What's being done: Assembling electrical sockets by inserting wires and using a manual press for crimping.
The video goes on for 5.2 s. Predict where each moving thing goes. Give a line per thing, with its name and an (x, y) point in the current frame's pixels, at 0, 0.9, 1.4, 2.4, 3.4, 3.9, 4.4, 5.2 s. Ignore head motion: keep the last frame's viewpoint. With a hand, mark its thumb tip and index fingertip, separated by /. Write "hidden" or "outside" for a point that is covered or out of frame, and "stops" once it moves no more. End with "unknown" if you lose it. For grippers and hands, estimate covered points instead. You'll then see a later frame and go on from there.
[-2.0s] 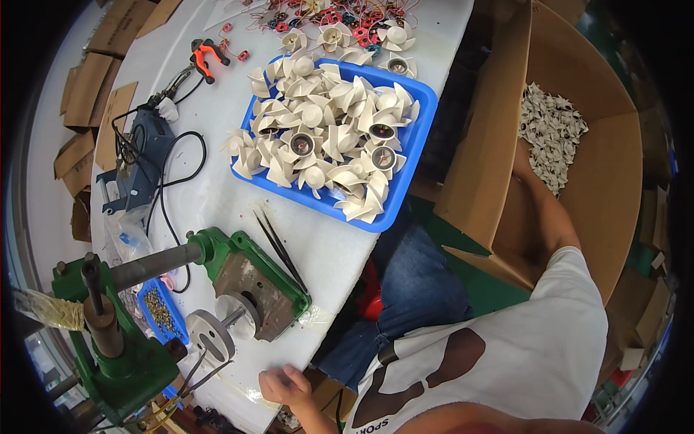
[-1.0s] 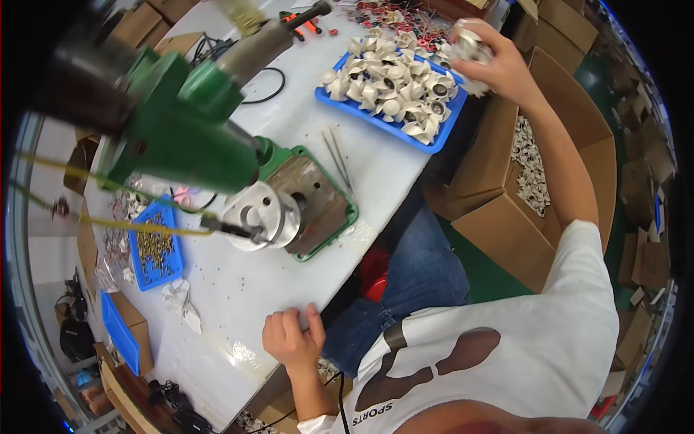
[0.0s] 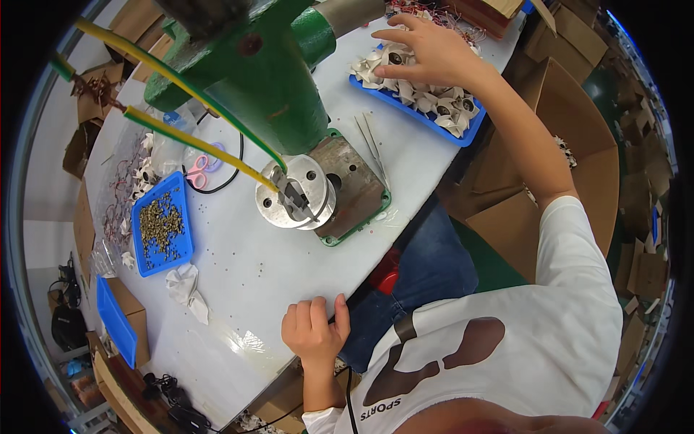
left hand: (333, 296)/(322, 303) (308, 305)/(301, 318) (287, 317)/(284, 328) (283, 321)/(280, 330) (285, 324)/(279, 329) (288, 323)/(283, 330) (294, 323)/(290, 334) (307, 300)/(303, 313)
right hand: (376, 70)/(381, 38) (544, 160)/(554, 150) (480, 169)/(485, 140) (481, 157)/(489, 147) (484, 142)/(488, 132) (481, 144)/(482, 131) (497, 146)/(499, 137) (557, 126)/(565, 121)

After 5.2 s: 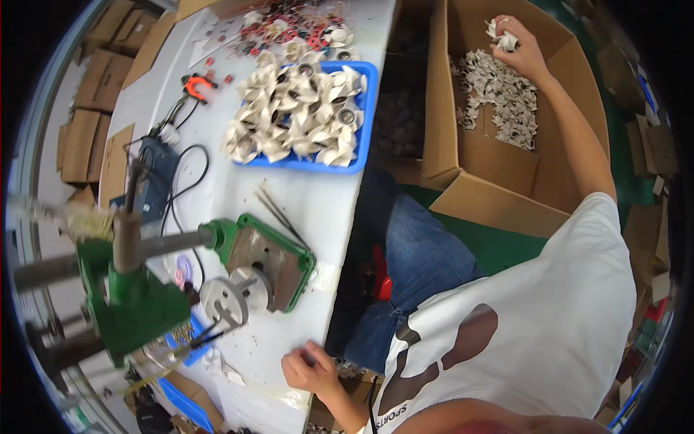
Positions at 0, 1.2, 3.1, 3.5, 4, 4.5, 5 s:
handful of white plastic fan impellers: (502, 36) (265, 106) hidden hidden hidden hidden hidden
white plastic fan impeller: hidden hidden (286, 222) (286, 222) (286, 222) (286, 222) (311, 196)
left hand: (304, 345)/(306, 355) (317, 331)/(313, 342) (322, 333)/(317, 343) (323, 342)/(320, 351) (325, 327)/(320, 338) (323, 332)/(319, 342) (321, 334)/(313, 341)
right hand: (496, 49)/(501, 39) (263, 122)/(253, 99) unknown

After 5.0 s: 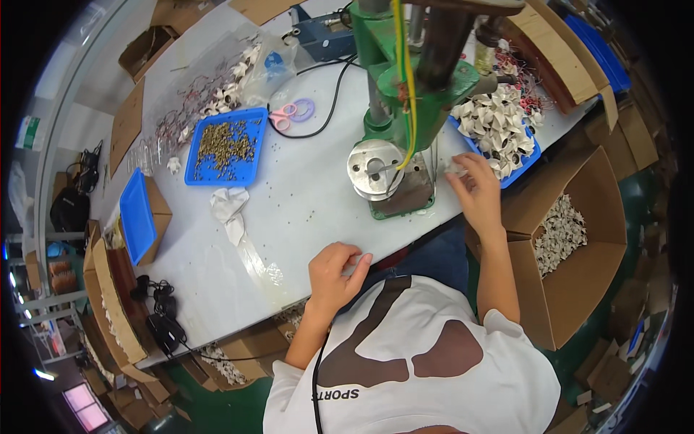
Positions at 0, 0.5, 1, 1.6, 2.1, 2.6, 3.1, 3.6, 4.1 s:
white plastic fan impeller: (455, 169) (418, 236) (402, 250) (389, 240) (385, 216) (397, 216) (403, 214) stops
metal tweezers on yellow-green wire: (389, 174) (389, 174) (389, 174) (389, 174) (411, 199) (420, 201) (413, 184) stops
press lever with red knob: (487, 46) (487, 46) hidden hidden hidden hidden hidden hidden (622, 144)
left hand: (368, 257)/(358, 257) (426, 248)/(414, 217) (414, 264)/(401, 237) (405, 254)/(385, 233) (402, 230)/(376, 209) (416, 231)/(389, 209) (419, 229)/(393, 214) (418, 218)/(391, 212) (421, 214)/(391, 209)
right hand: (451, 181)/(454, 160) (436, 217)/(413, 222) (415, 234)/(404, 246) (413, 210)/(406, 197) (398, 211)/(395, 191) (398, 223)/(397, 206) (429, 221)/(424, 192) unknown

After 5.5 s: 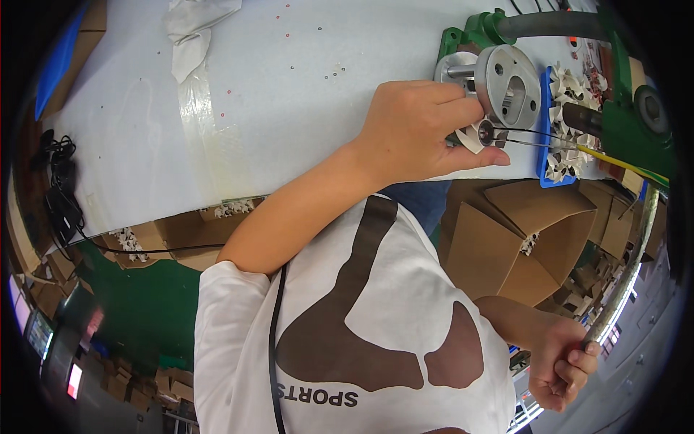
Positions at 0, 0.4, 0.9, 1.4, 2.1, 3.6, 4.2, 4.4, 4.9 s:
white plastic fan impeller: (481, 133) (486, 133) (486, 134) (485, 135) (484, 135) (429, 130) (428, 127) (427, 128) (412, 143)
metal tweezers on yellow-green wire: (525, 137) (525, 137) (525, 137) (525, 137) (525, 137) (525, 137) (525, 137) (525, 137) (480, 134)
press lever with red knob: (628, 277) (635, 279) (640, 283) (644, 281) (652, 281) hidden hidden hidden hidden
left hand: (498, 158)/(467, 125) (501, 160)/(471, 125) (499, 159)/(468, 126) (498, 158)/(464, 128) (498, 160)/(468, 127) (446, 149)/(426, 131) (451, 146)/(425, 124) (451, 152)/(423, 128) (436, 169)/(409, 136)
right hand: (573, 408)/(571, 373) (558, 422)/(555, 377) outside/(568, 400) outside/(582, 403) unknown

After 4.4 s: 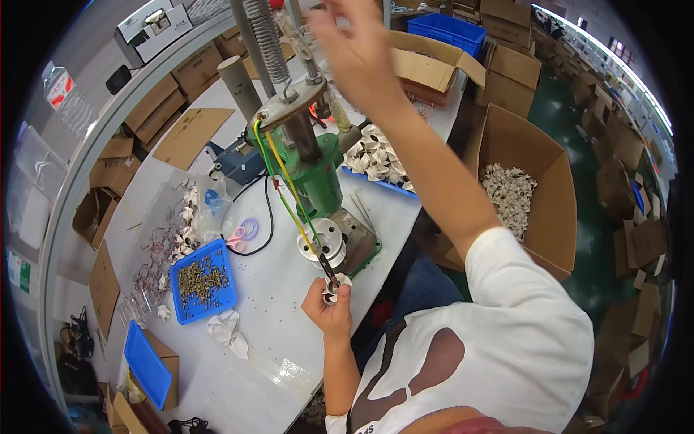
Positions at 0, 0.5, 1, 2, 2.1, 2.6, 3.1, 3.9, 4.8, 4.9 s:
white plastic fan impeller: (334, 288) (338, 299) (326, 311) (304, 312) (302, 313) (297, 311) (295, 305) (302, 308) (296, 300) (291, 297)
metal tweezers on yellow-green wire: (325, 267) (328, 275) (322, 289) (319, 241) stops
left hand: (347, 283)/(338, 287) (349, 296)/(339, 295) (338, 308)/(331, 308) (313, 317)/(309, 309) (313, 316)/(310, 308) (304, 312)/(298, 304) (305, 312)/(291, 299) (316, 316)/(298, 306) (306, 310)/(289, 289) (302, 307)/(286, 287)
right hand: (313, 29)/(310, 23) (337, 293)/(343, 283) (329, 306)/(341, 298) (342, 298)/(344, 299) (344, 300)/(348, 302) (345, 305)/(353, 308) (350, 300)/(357, 303) (346, 295)/(359, 301) (354, 299)/(365, 302) (370, 294)/(379, 298)

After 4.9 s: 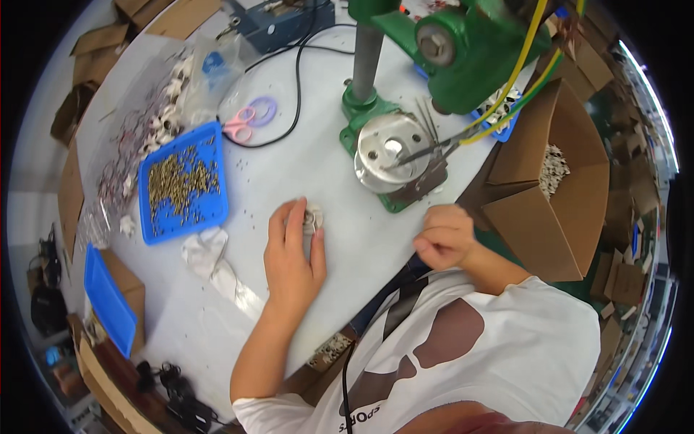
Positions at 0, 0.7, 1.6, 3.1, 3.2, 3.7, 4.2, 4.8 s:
white plastic fan impeller: hidden (500, 100) (407, 212) (415, 203) (414, 202) (406, 194) (410, 193) (409, 185)
metal tweezers on yellow-green wire: (425, 154) (425, 154) (425, 154) (442, 177) (441, 173) (431, 159) stops
left hand: (320, 233)/(304, 201) (329, 227)/(305, 196) (431, 241)/(402, 186) (436, 215)/(393, 210) (434, 213)/(392, 209) (429, 203)/(387, 205) (426, 204)/(390, 204) (426, 197)/(389, 196)
right hand: (416, 235)/(425, 243) (484, 92)/(498, 87) (420, 217)/(410, 198) (424, 223)/(417, 182) (438, 212)/(432, 169) unknown

